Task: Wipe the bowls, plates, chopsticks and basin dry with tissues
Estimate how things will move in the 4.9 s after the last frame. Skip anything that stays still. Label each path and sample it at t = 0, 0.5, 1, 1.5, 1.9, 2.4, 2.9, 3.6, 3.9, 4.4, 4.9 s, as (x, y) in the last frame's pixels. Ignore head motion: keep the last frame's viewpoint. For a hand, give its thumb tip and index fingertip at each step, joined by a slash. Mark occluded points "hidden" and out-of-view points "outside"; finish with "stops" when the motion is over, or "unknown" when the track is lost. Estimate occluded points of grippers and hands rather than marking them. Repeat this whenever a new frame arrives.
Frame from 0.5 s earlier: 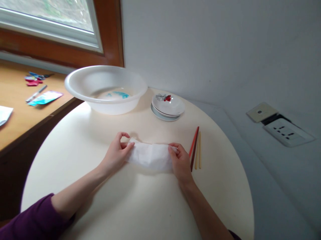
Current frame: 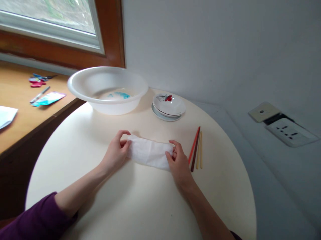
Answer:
white tissue: (150, 153) (152, 151) (151, 151) (153, 150) (153, 149) (154, 148) (155, 146) (151, 156) (154, 156) (154, 157) (156, 159)
left hand: (135, 140)/(131, 136) (136, 139)/(133, 132) (136, 139)/(133, 133) (136, 139)/(134, 137) (136, 139)/(135, 140) (134, 138)/(133, 140) (133, 137)/(132, 140) (136, 139)/(132, 136) (148, 160)/(150, 147) (156, 173)/(153, 151) (156, 177)/(157, 158)
right hand: (167, 152)/(169, 142) (169, 149)/(170, 143) (172, 149)/(170, 148) (174, 150)/(172, 147) (175, 156)/(174, 152) (178, 153)/(177, 150) (181, 147)/(180, 146) (171, 147)/(173, 142) (167, 151)/(172, 140) (168, 150)/(173, 140) (168, 149)/(174, 142)

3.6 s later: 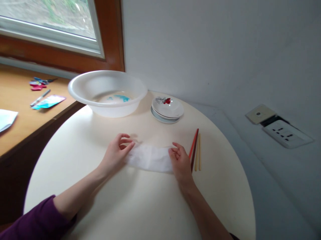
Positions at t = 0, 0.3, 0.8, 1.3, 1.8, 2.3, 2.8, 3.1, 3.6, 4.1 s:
white tissue: (150, 158) (153, 158) (153, 160) (154, 161) (158, 161) (155, 162) (154, 162) (154, 162) (154, 161) (155, 159)
left hand: (135, 142)/(131, 139) (147, 163)/(149, 149) (155, 175)/(152, 153) (155, 179)/(156, 160) (156, 189)/(160, 172) (158, 199)/(163, 180) (158, 198)/(163, 180) (157, 194)/(163, 179) (154, 183)/(158, 180) (152, 176)/(156, 162)
right hand: (170, 150)/(172, 144) (166, 153)/(170, 142) (166, 152)/(172, 142) (167, 151)/(173, 144) (167, 151)/(174, 145) (159, 153)/(161, 146) (157, 155)/(157, 147) (158, 155)/(157, 149) (159, 155)/(157, 150) (165, 163)/(156, 153)

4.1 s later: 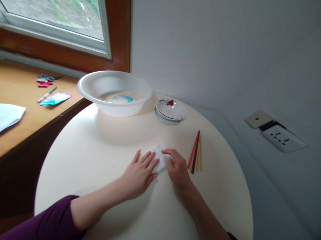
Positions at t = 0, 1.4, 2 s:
white tissue: (159, 158) (250, 166) (225, 175)
left hand: (156, 174)/(159, 161) (153, 159)/(152, 168) (150, 157)/(147, 163)
right hand: (169, 162)/(160, 152) (240, 169)/(232, 161) (222, 187)/(218, 184)

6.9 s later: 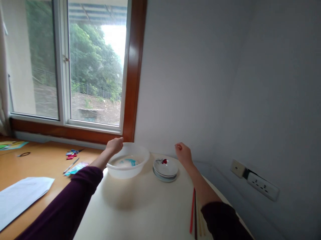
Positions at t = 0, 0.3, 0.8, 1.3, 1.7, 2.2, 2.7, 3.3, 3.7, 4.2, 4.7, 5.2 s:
bunch of red and yellow chopsticks: (196, 215) (196, 215) (196, 215) (192, 208) (185, 207) (174, 205) (139, 193) (129, 186) (117, 182) (115, 184) stops
left hand: (124, 142)/(123, 142) (126, 149)/(124, 153) (159, 186)/(157, 192) (182, 199)/(179, 198) (182, 199)/(180, 200) (178, 193)/(184, 203) (147, 185)/(145, 196) (137, 185)/(134, 196) (125, 178)/(122, 191) unknown
right hand: (177, 147)/(175, 147) (172, 162)/(170, 160) (200, 199)/(205, 203) (187, 205)/(189, 205) unknown

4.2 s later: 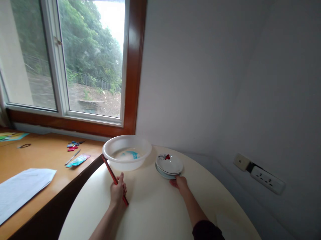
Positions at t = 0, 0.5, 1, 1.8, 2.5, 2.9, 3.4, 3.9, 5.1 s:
bunch of red and yellow chopsticks: (117, 179) (116, 181) (117, 181) (117, 182) (126, 183) (119, 164) (119, 162) (101, 168) (175, 162)
white plastic basin: (127, 152) (127, 152) (127, 152) (127, 152) (127, 152) (127, 152) (127, 156) (123, 170) (119, 170)

